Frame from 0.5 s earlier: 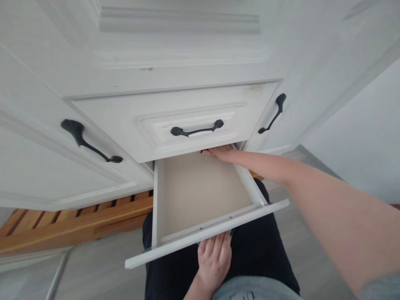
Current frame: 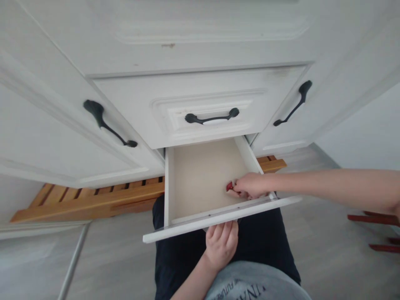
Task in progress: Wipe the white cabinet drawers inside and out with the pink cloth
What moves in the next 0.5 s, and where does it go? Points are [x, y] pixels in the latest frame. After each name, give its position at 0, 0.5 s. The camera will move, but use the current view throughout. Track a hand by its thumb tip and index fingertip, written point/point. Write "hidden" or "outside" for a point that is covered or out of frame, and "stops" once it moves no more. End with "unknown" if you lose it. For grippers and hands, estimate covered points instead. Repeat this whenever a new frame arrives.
pink cloth: [238, 191] [175, 193]
right hand: [247, 198]/[242, 197] [169, 205]/[167, 201]

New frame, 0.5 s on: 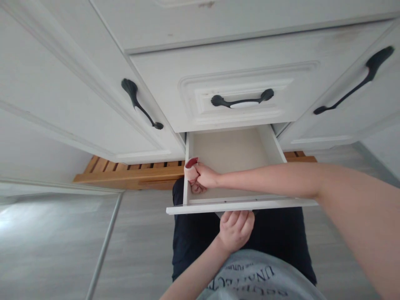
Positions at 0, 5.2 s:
white drawer with black handle: [233, 173] [232, 184]
left hand: [248, 218]/[252, 214] [248, 227]/[253, 215]

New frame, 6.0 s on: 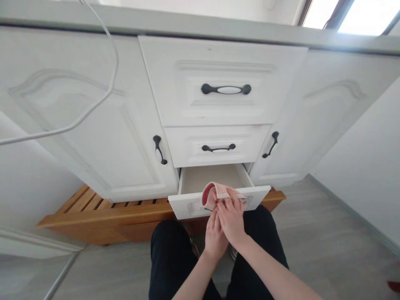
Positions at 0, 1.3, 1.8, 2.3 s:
pink cloth: [219, 195] [175, 175] [181, 183] [225, 173]
white drawer with black handle: [217, 190] [212, 175] stops
left hand: [225, 224]/[224, 212] [219, 274]/[221, 261] [214, 246]/[212, 248] [213, 248]/[211, 250]
right hand: [219, 207]/[213, 198] [175, 185]/[170, 181] [181, 190]/[175, 192] [226, 176]/[223, 179]

